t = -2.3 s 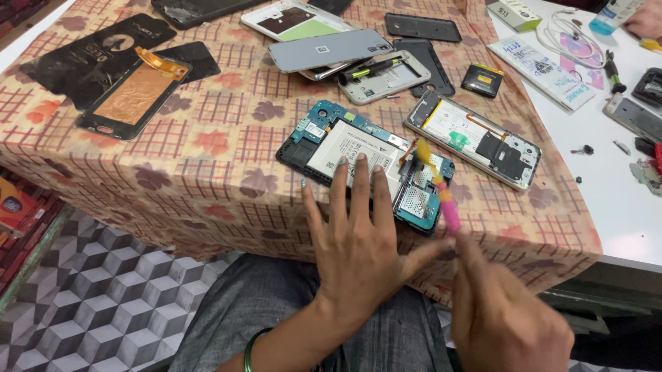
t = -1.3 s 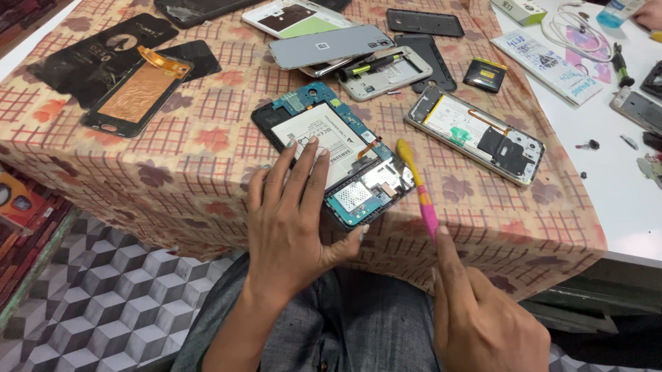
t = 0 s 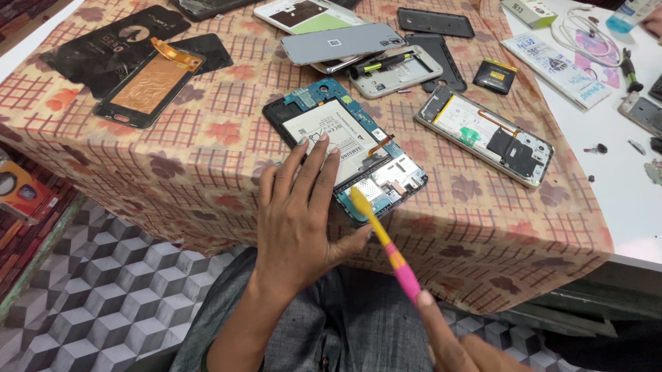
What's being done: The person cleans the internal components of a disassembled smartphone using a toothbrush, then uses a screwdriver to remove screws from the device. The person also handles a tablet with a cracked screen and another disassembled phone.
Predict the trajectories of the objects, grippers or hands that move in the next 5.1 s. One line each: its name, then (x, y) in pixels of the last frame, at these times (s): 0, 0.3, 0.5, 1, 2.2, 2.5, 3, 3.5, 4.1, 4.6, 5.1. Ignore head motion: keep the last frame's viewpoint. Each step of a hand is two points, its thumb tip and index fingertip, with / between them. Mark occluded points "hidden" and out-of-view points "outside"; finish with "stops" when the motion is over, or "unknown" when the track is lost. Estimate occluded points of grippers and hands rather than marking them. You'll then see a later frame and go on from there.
yellow and pink toothbrush: (398, 262) (413, 242) (413, 249) (428, 251) (438, 245) (452, 229) (441, 246) (413, 267) (442, 232) (428, 258) (441, 248)
left hand: (376, 229)/(331, 156) (373, 228)/(347, 160) (372, 227)/(364, 171) (374, 226)/(369, 179) (378, 223)/(375, 170) (378, 222)/(369, 165) (377, 221)/(365, 165) (386, 232)/(354, 159) (381, 229)/(351, 163) (380, 227)/(350, 165) (350, 211)/(351, 161)
right hand: (437, 314)/(438, 282) (452, 325)/(445, 287) (455, 320)/(451, 292) (470, 314)/(459, 274) (475, 305)/(483, 269) (477, 310)/(480, 262) (475, 310)/(476, 269) (457, 316)/(456, 278) (481, 309)/(479, 262) (464, 314)/(460, 278) (473, 320)/(470, 274)

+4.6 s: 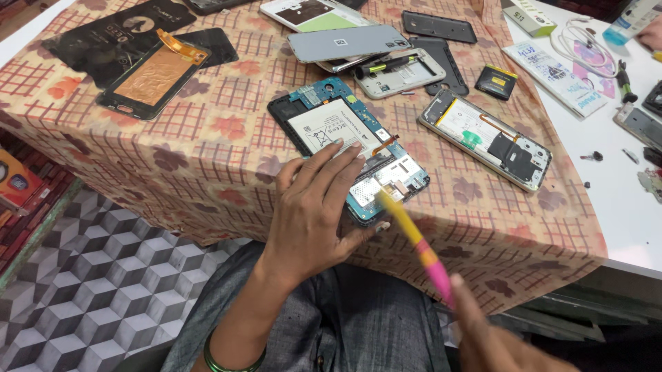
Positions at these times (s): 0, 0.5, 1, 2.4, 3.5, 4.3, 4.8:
opened tablet with blue circuit board and white battery: (348, 150) (349, 149) (347, 149) (357, 166) (359, 170) (356, 180) (361, 189)
yellow and pink toothbrush: (428, 258) (443, 249) (450, 248) (374, 163) (340, 129) (348, 119) (358, 133)
left hand: (385, 226)/(358, 163) (355, 210)/(359, 159) (362, 208)/(360, 160) (376, 213)/(372, 181) (389, 273)/(362, 209) (367, 247)/(365, 259) (372, 250)/(367, 232)
right hand: (462, 315)/(459, 279) (472, 321)/(471, 276) (482, 318)/(483, 283) (407, 201)/(401, 174) (378, 134)/(374, 126) (398, 144)/(369, 108) (389, 141)/(375, 125)

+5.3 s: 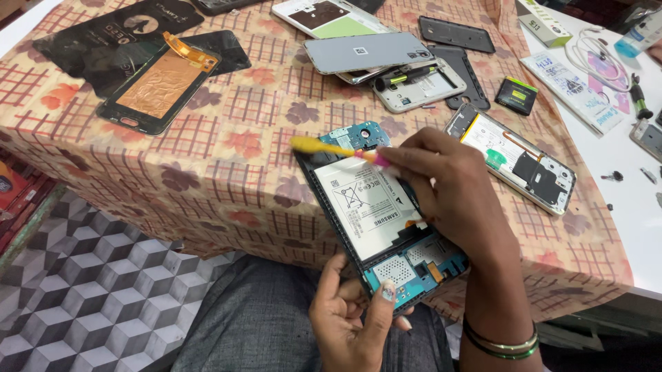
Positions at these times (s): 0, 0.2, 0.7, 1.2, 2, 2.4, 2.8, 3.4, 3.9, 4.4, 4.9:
opened tablet with blue circuit board and white battery: (380, 215) (375, 218) (361, 227) (352, 226) (298, 207) (295, 209) (284, 210) (278, 208) (288, 195) (294, 184) (304, 183)
yellow and pink toothbrush: (367, 155) (371, 147) (376, 161) (380, 151) (393, 154) (405, 169) (390, 182) (361, 155) (367, 158) (358, 157) (411, 163)
left hand: (389, 285)/(362, 244) (375, 288)/(344, 249) (368, 299)/(319, 252) (347, 293)/(308, 244) (268, 254)/(226, 211) (291, 264)/(225, 202) (259, 259)/(222, 192) (272, 275)/(152, 263) (324, 239)/(305, 224) (341, 224)/(345, 208) (356, 221)/(363, 204)
right hand: (395, 166)/(382, 150) (403, 158)/(389, 140) (403, 175)/(395, 157) (417, 165)/(401, 150) (425, 181)/(403, 153) (420, 190)/(411, 168) (395, 201)/(393, 174) (369, 178)/(372, 150) (376, 179)/(376, 153) (372, 183)/(373, 149) (432, 177)/(423, 152)

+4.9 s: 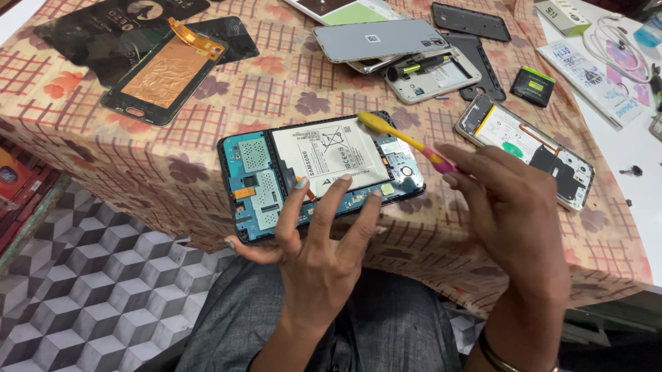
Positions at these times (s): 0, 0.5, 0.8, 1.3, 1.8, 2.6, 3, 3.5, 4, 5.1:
yellow and pink toothbrush: (432, 157) (429, 181) (438, 173) (403, 162) (434, 164) (457, 200) (438, 188) (428, 177) (432, 174) (458, 222)
left hand: (372, 217)/(380, 199) (389, 234)/(385, 201) (389, 236)/(384, 202) (389, 240)/(386, 205) (391, 241)/(385, 206) (387, 237)/(386, 203) (403, 235)/(379, 195) (403, 230)/(402, 199) (406, 232)/(402, 200) (408, 239)/(402, 202)
right hand: (454, 173)/(445, 146) (457, 191)/(431, 176) (466, 193)/(448, 166) (427, 179)/(416, 156) (451, 168)/(443, 162) (467, 222)/(472, 207) (445, 202)/(446, 186) (436, 198)/(435, 181) (438, 190)/(436, 175) (467, 242)/(464, 222)

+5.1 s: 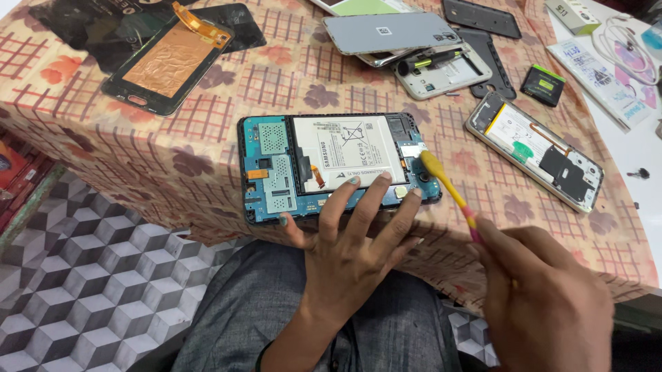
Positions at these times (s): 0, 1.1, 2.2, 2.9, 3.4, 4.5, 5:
opened tablet with blue circuit board and white battery: (337, 167) (372, 166) (381, 164) stops
yellow and pink toothbrush: (472, 221) (478, 243) (401, 145) stops
black and green screwdriver: (430, 61) (430, 61) (430, 61) (434, 68) (510, 58) (468, 111) (463, 112)
left hand: (417, 237)/(414, 199) (382, 223)/(394, 204) (378, 225)/(353, 207) (392, 236)/(371, 221) (372, 227)/(333, 204) (436, 322)/(440, 303) (423, 294)/(419, 266)
right hand: (480, 242)/(477, 222) (487, 273)/(487, 245) (488, 83)/(471, 76) (449, 77)/(440, 59) (506, 59)/(507, 45) (485, 102)/(475, 95) (459, 123)/(474, 87)

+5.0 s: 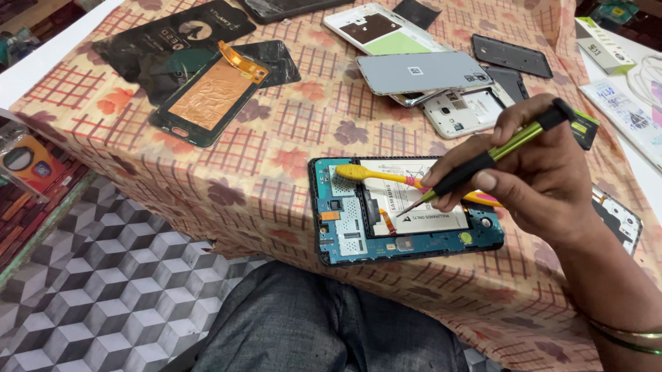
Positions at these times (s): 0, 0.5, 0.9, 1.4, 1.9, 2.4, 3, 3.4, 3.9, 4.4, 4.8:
opened tablet with blue circuit board and white battery: (403, 209) (403, 209) (403, 209) (403, 209) (436, 215) (459, 217) (456, 213) (459, 216) stops
yellow and pink toothbrush: (418, 183) (418, 183) (418, 183) (418, 183) (418, 183) (475, 187) (482, 174) (472, 170) (472, 170) (472, 170) hidden
black and green screwdriver: (488, 158) (492, 156) (489, 159) (506, 146) (478, 118) (462, 164) (488, 125) (539, 135) (471, 148) (471, 150) (458, 140)
left hand: (441, 335)/(437, 304) (429, 337)/(422, 298) (422, 350)/(409, 302) (370, 266)/(319, 208) (362, 249)/(374, 222) (391, 251)/(401, 219) (427, 266)/(391, 221) (434, 279)/(403, 225) (434, 280)/(407, 227) stops
right hand: (484, 169)/(501, 135) (484, 168)/(501, 138) (474, 170)/(496, 140) (490, 171)/(503, 130) (467, 141)/(469, 126) (446, 195)/(457, 161) (467, 146)/(488, 132) (534, 147)/(513, 139) (468, 154)/(469, 136) (464, 156)/(466, 139) (446, 145)/(442, 142)

